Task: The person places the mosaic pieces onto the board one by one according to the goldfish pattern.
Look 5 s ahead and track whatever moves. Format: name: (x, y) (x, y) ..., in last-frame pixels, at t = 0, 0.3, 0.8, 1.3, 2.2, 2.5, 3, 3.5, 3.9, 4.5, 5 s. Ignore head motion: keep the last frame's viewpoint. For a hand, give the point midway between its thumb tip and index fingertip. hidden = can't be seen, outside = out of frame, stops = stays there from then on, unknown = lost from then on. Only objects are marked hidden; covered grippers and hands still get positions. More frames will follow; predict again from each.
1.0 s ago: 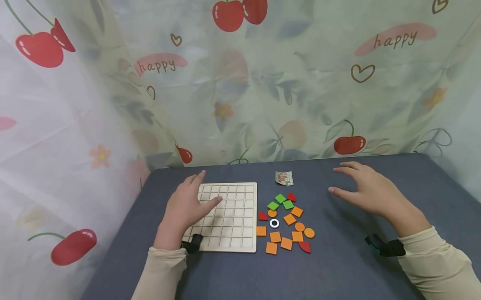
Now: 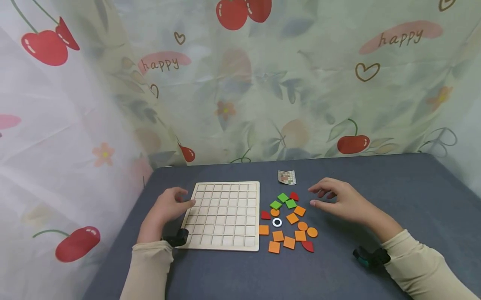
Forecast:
green square tile: (291, 203) (291, 203) (291, 203) (290, 203) (292, 204) (291, 202) (265, 194) (252, 197) (251, 200) stops
left hand: (193, 195) (194, 201) (192, 205) stops
right hand: (307, 196) (300, 202) (283, 195) (287, 201) (288, 204) (287, 201) (263, 194) (247, 198) (250, 202) (250, 197) (273, 192)

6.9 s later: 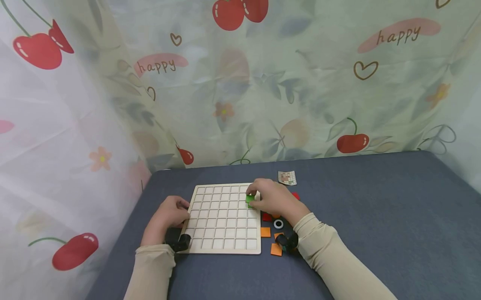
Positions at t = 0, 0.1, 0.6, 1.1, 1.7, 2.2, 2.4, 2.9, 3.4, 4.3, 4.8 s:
green square tile: (250, 198) (249, 199) (245, 205) stops
green square tile: (276, 206) (276, 206) (276, 206) (276, 206) (276, 206) (276, 206) (276, 206) (276, 206) (276, 207) (271, 200) (250, 190)
right hand: (248, 198) (246, 199) (245, 207) (245, 207) (245, 206) (248, 200) (254, 198) (273, 202) (274, 206) (269, 200) (250, 190)

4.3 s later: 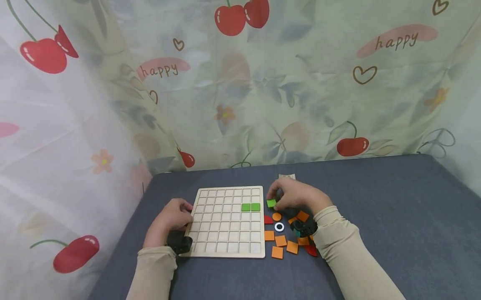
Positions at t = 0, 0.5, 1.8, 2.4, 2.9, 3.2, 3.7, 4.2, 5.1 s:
green square tile: (271, 203) (251, 193) (246, 200) stops
right hand: (270, 202) (251, 193) (245, 198) (246, 190) (241, 189) (260, 197) (289, 208) (295, 214) (298, 215)

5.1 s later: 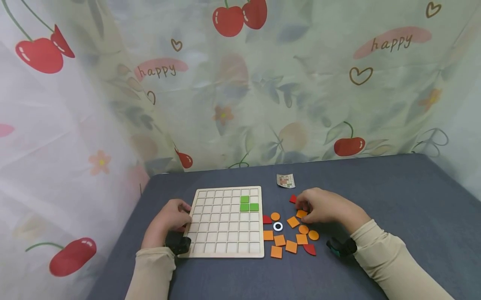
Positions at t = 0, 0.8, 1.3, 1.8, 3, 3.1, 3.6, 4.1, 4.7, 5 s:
orange square tile: (301, 214) (300, 213) (281, 211) (239, 214) (234, 216) stops
right hand: (297, 214) (297, 212) (278, 210) (239, 213) (235, 213) (235, 214) (238, 202) (267, 208) (284, 221) (286, 222)

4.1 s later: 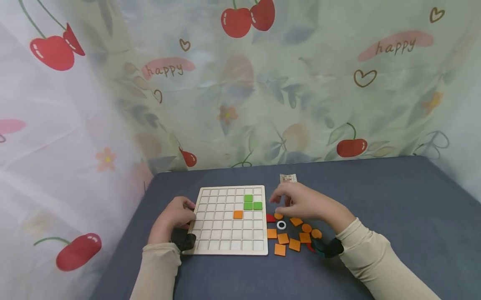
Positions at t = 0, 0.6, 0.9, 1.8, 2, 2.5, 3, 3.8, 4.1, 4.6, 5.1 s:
orange square tile: (296, 221) (296, 220) (296, 220) (295, 221) (294, 220) (280, 217) (240, 219) (236, 224) stops
right hand: (272, 206) (288, 219) (289, 221) (289, 220) (288, 219) (277, 217) (239, 219) (236, 221) (237, 220) (238, 216) (246, 210)

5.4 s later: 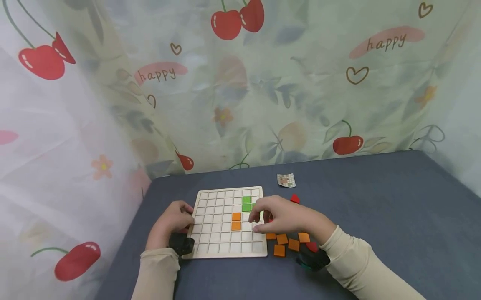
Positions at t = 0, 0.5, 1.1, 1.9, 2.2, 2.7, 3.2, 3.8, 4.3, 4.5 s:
orange square tile: (271, 236) (271, 236) (270, 234) (270, 235) (270, 235) (270, 234) (270, 230) (238, 231) (233, 236) (234, 236)
right hand: (252, 224) (264, 230) (270, 232) (269, 234) (269, 234) (270, 233) (268, 229) (240, 230) (234, 234) (235, 234)

